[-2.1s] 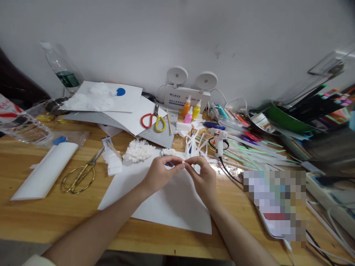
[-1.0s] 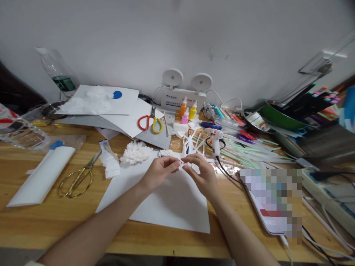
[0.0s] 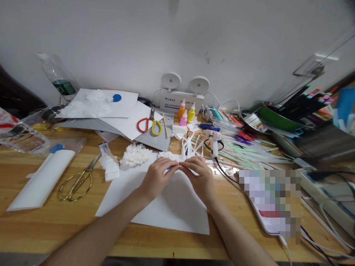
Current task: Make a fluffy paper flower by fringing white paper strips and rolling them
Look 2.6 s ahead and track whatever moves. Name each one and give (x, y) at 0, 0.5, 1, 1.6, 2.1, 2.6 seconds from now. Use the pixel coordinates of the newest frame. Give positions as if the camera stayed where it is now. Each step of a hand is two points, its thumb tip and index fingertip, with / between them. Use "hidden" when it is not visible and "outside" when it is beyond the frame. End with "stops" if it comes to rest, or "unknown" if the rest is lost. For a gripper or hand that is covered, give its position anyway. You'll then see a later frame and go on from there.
white fringed paper strip: (179, 165) (181, 164) (181, 165) (180, 165) (176, 164) (172, 161)
white hot glue gun: (214, 140) (214, 140) (214, 140) (214, 140) (215, 141) (220, 134)
left hand: (178, 167)/(180, 166) (181, 167)/(182, 162) (180, 167)/(180, 165) (179, 167)/(178, 167) (174, 163)/(173, 166) (171, 161)/(171, 162)
right hand: (182, 167)/(178, 165) (184, 165)/(183, 165) (183, 166)/(182, 166) (182, 167)/(181, 168) (214, 146)/(220, 146) (213, 141)/(215, 146)

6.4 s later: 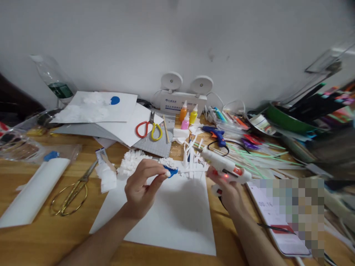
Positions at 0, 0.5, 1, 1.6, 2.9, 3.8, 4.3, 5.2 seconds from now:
white fringed paper strip: (168, 174) (164, 163) (159, 157) (161, 162) hidden hidden hidden hidden
white hot glue gun: (225, 166) (222, 141) (219, 147) stops
left hand: (163, 174)/(167, 174) (159, 169)/(161, 167) (158, 159)/(159, 159) (162, 166)/(159, 170) (162, 166)/(159, 167) (160, 162)/(158, 163) stops
right hand: (210, 174)/(210, 174) (216, 145)/(216, 147) (214, 151)/(224, 148) (238, 165)/(241, 157) (241, 166)/(244, 157) (239, 166)/(239, 159) stops

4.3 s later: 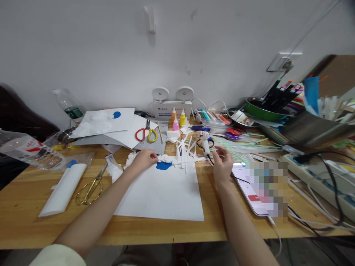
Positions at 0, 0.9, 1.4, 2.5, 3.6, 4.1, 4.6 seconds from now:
white fringed paper strip: hidden hidden hidden (187, 161) (181, 163) (175, 161) (175, 162)
left hand: (158, 159)/(157, 160) (158, 159)/(157, 159) (158, 159)/(157, 160) (158, 158)/(157, 160) (180, 158)/(185, 160) (174, 162)/(178, 166) (174, 163)/(178, 160)
right hand: (216, 152)/(215, 147) (216, 152)/(216, 147) (216, 152)/(216, 148) (188, 161)/(187, 160) (182, 162)/(180, 160) (176, 159)/(176, 161) (178, 162)/(177, 161)

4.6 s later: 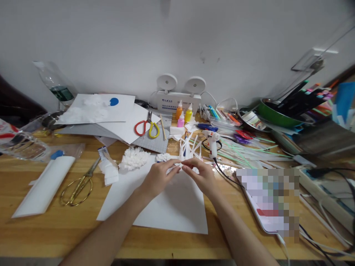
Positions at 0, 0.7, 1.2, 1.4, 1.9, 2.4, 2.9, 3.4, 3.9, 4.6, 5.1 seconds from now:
left hand: (180, 167)/(183, 163) (175, 162)/(174, 150) (184, 172)/(184, 174) (181, 170)/(182, 172) (183, 171)/(183, 173) (181, 170)/(182, 173) (181, 169)/(182, 171) (181, 170)/(184, 170) (182, 171)/(186, 168) (179, 169)/(182, 168) (180, 170)/(185, 168)
right hand: (184, 166)/(182, 165) (192, 162)/(191, 165) (187, 171)/(186, 175) (188, 171)/(186, 167) (186, 171)/(186, 173) (185, 172)/(185, 173) (185, 171)/(186, 173) stops

